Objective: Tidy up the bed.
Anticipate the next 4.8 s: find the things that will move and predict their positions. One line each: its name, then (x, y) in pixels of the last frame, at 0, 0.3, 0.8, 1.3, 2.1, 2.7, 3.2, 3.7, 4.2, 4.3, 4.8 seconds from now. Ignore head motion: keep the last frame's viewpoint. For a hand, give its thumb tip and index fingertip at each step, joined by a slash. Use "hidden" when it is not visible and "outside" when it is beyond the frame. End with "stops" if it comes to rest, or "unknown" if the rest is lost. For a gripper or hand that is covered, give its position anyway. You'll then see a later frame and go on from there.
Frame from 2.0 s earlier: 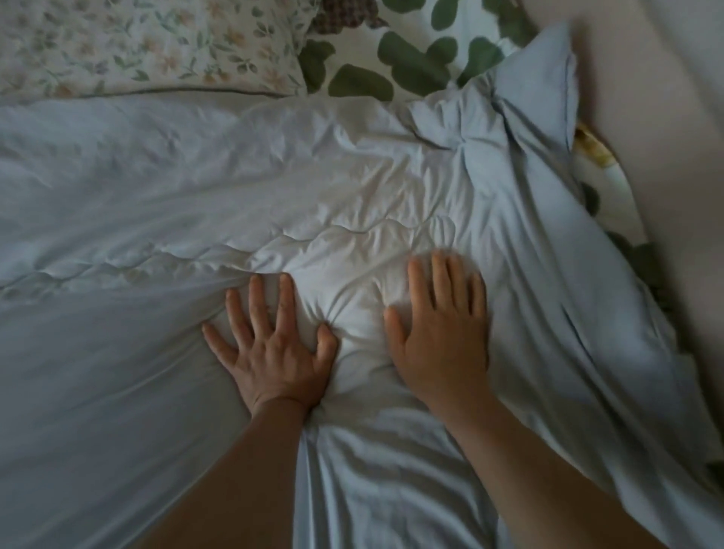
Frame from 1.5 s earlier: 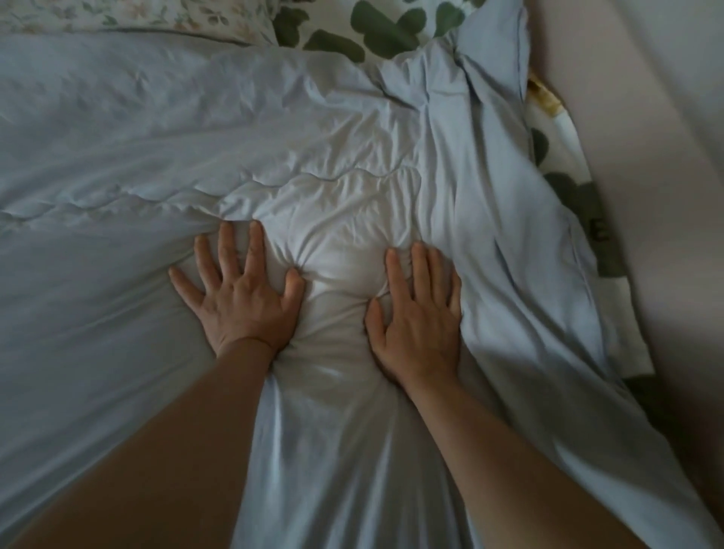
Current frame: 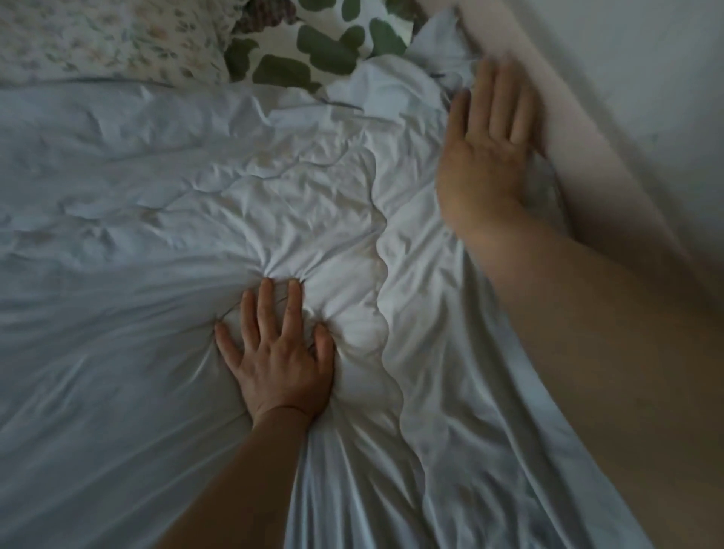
light grey-blue quilt: (260, 266) (254, 267) (241, 271) (233, 285) (233, 285) (191, 390) (177, 504) outside stops
left hand: (320, 327)/(294, 284) (320, 332)/(294, 286) (319, 331)/(293, 284) (318, 327)/(294, 282) (359, 500)/(323, 408) outside outside outside outside outside outside
right hand: (459, 141)/(470, 99) (440, 95)/(448, 47) (454, 82)/(474, 40) (344, 260)/(361, 220) (393, 443)/(401, 382) outside outside outside outside outside outside

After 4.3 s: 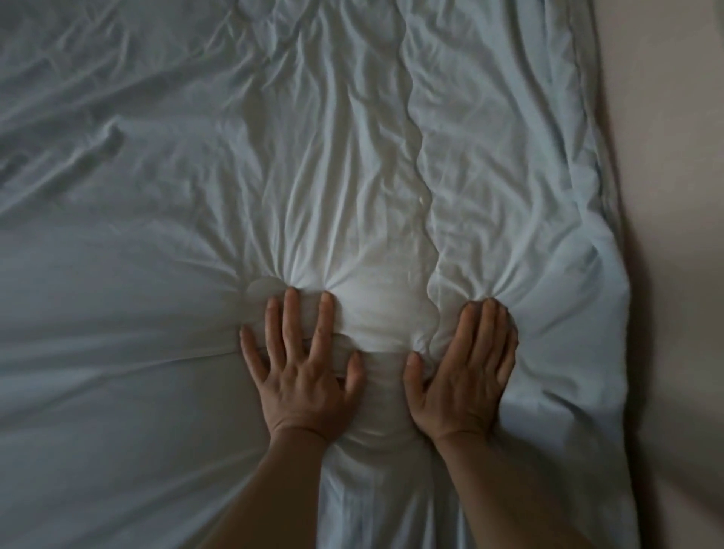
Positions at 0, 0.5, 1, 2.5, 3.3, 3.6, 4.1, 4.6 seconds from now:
light grey-blue quilt: (283, 249) (283, 249) (283, 249) (283, 249) (283, 249) (283, 249) (225, 543) (230, 548)
left hand: (353, 356)/(322, 295) (351, 356)/(322, 297) (354, 359)/(325, 296) outside outside outside outside outside
right hand: (420, 345)/(478, 307) (414, 341)/(474, 299) (415, 343)/(471, 300) outside outside outside outside outside

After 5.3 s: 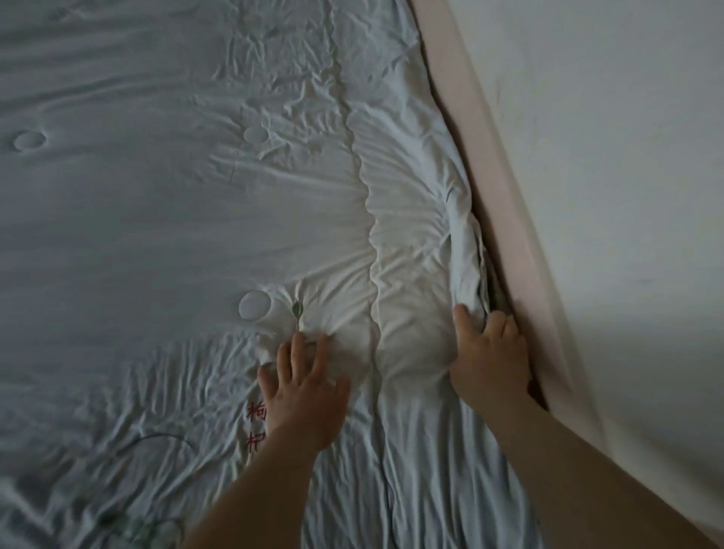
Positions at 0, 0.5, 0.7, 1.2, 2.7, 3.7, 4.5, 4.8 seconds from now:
light grey-blue quilt: (226, 238) (223, 320) (207, 347) (195, 410) (117, 428) outside outside outside
left hand: (348, 370)/(323, 329) (371, 471)/(341, 420) (377, 514)/(346, 460) outside/(329, 547) outside outside outside outside
right hand: (467, 362)/(465, 318) (538, 413)/(511, 369) (532, 442)/(514, 387) outside/(518, 501) outside outside outside outside

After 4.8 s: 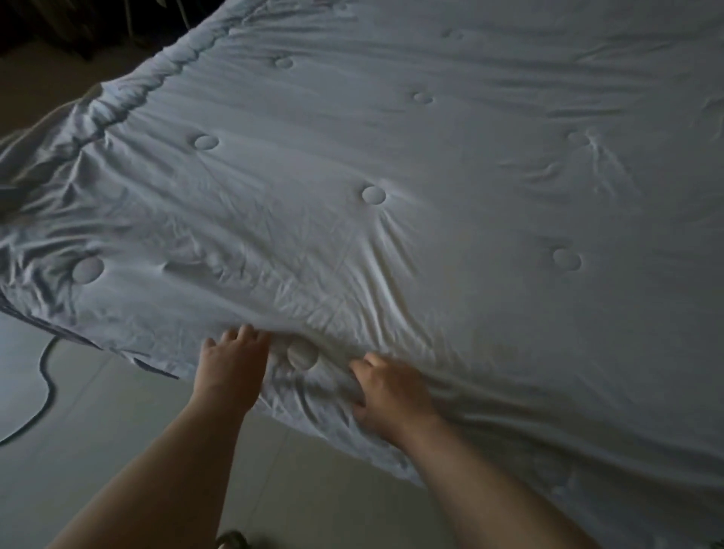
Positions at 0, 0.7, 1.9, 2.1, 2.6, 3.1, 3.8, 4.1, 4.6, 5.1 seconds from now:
light grey-blue quilt: (436, 226) (287, 217) (144, 175) (136, 185) (146, 176) (399, 43) stops
left hand: (253, 356)/(270, 321) (180, 327)/(190, 326) outside outside outside outside unknown
right hand: (351, 394)/(353, 368) (222, 428)/(214, 407) (73, 312)/(94, 284) (64, 316)/(81, 282) (54, 281)/(63, 283) (50, 192)/(86, 194) unknown

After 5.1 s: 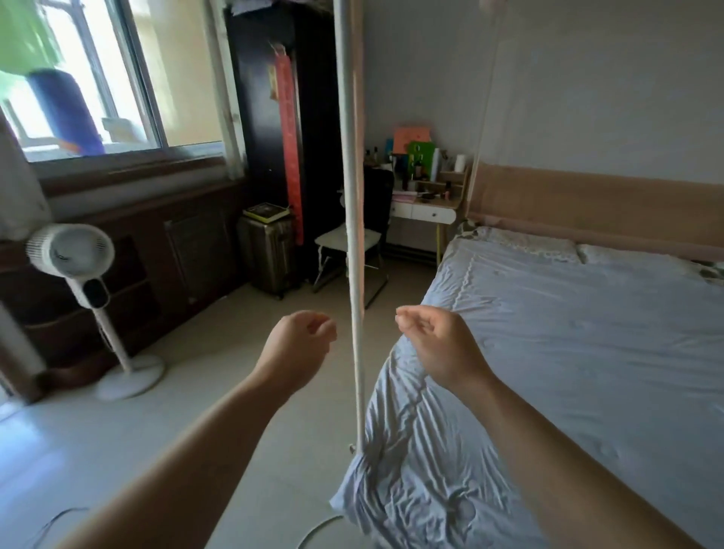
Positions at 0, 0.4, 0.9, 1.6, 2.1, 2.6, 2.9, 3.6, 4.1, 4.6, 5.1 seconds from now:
light grey-blue quilt: (583, 362) (583, 362) (583, 362) (583, 362) (583, 362) (583, 362) (583, 362) (583, 362) (583, 362) (550, 255) (539, 254)
left hand: (334, 321)/(340, 334) (229, 272)/(234, 277) (251, 202)/(252, 202) (308, 168)/(304, 168) (375, 166)/(380, 169) (429, 165)/(431, 168) (451, 165)/(450, 165) (496, 187)/(495, 188) (511, 217)/(512, 221) (509, 247)/(511, 248) (507, 241)/(505, 243)
right hand: (400, 315)/(395, 309) (279, 275)/(286, 269) (288, 210)/(292, 207) (334, 177)/(339, 176) (392, 173)/(398, 174) (443, 173)/(449, 174) (465, 171)/(471, 173) (508, 195)/(514, 199) (522, 220)/(526, 225) (523, 241)/(526, 246) (519, 246)/(518, 246)

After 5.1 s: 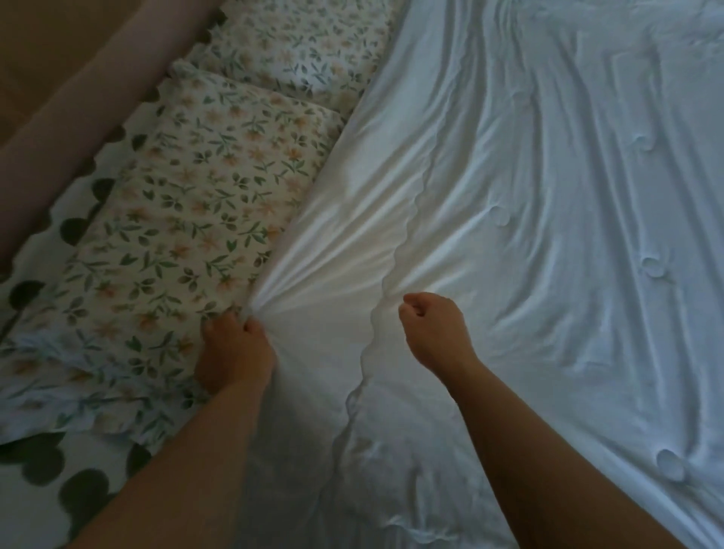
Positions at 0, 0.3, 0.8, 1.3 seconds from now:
light grey-blue quilt: (520, 260) (526, 277) (510, 325) (540, 389)
left hand: (244, 317)/(229, 320) (268, 344)/(232, 352) (183, 439)/(183, 436) outside
right hand: (407, 306)/(394, 309) (412, 320)/(413, 306) (408, 394)/(404, 378) (456, 525)/(443, 533)

